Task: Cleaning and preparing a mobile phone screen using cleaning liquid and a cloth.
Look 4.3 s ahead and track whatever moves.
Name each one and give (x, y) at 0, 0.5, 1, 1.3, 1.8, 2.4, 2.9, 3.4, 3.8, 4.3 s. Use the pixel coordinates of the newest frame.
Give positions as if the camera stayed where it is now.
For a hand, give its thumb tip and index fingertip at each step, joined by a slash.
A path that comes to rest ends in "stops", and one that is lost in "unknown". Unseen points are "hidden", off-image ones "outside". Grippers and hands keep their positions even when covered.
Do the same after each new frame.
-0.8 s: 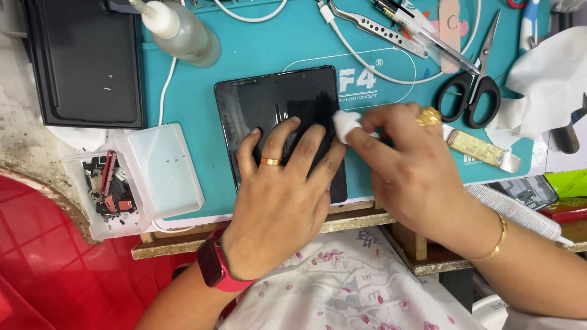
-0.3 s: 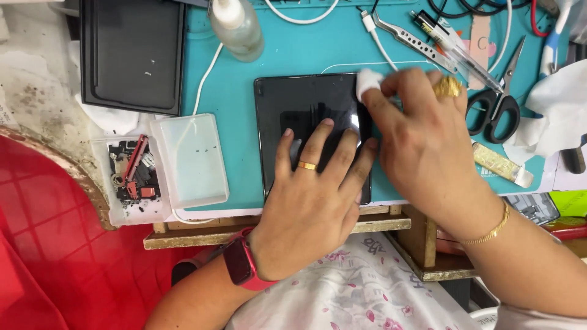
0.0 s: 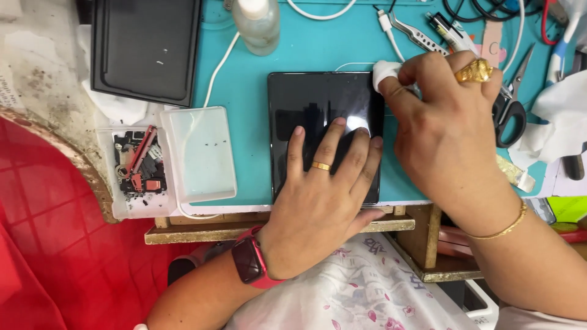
small white cleaning cloth wad: (385, 74) (364, 71) (355, 66) (364, 68) (341, 75) (336, 80) (293, 72) (274, 121) (263, 103) (298, 199)
left hand: (384, 218)/(375, 142) (380, 207)/(374, 139) (373, 207)/(375, 139) (375, 210)/(376, 142) (377, 209)/(374, 144) (365, 228)/(349, 168) (328, 209)/(290, 182) (281, 267)/(268, 231) (248, 243)/(239, 248) (259, 181)/(281, 147)
right hand: (405, 95)/(380, 76) (397, 80)/(362, 73) (397, 62)/(350, 72) (396, 71)/(355, 78) (360, 93)/(349, 85) (360, 91)/(339, 81) (322, 85)/(298, 77) (297, 137)/(271, 123) (296, 119)/(263, 113) (326, 218)/(306, 206)

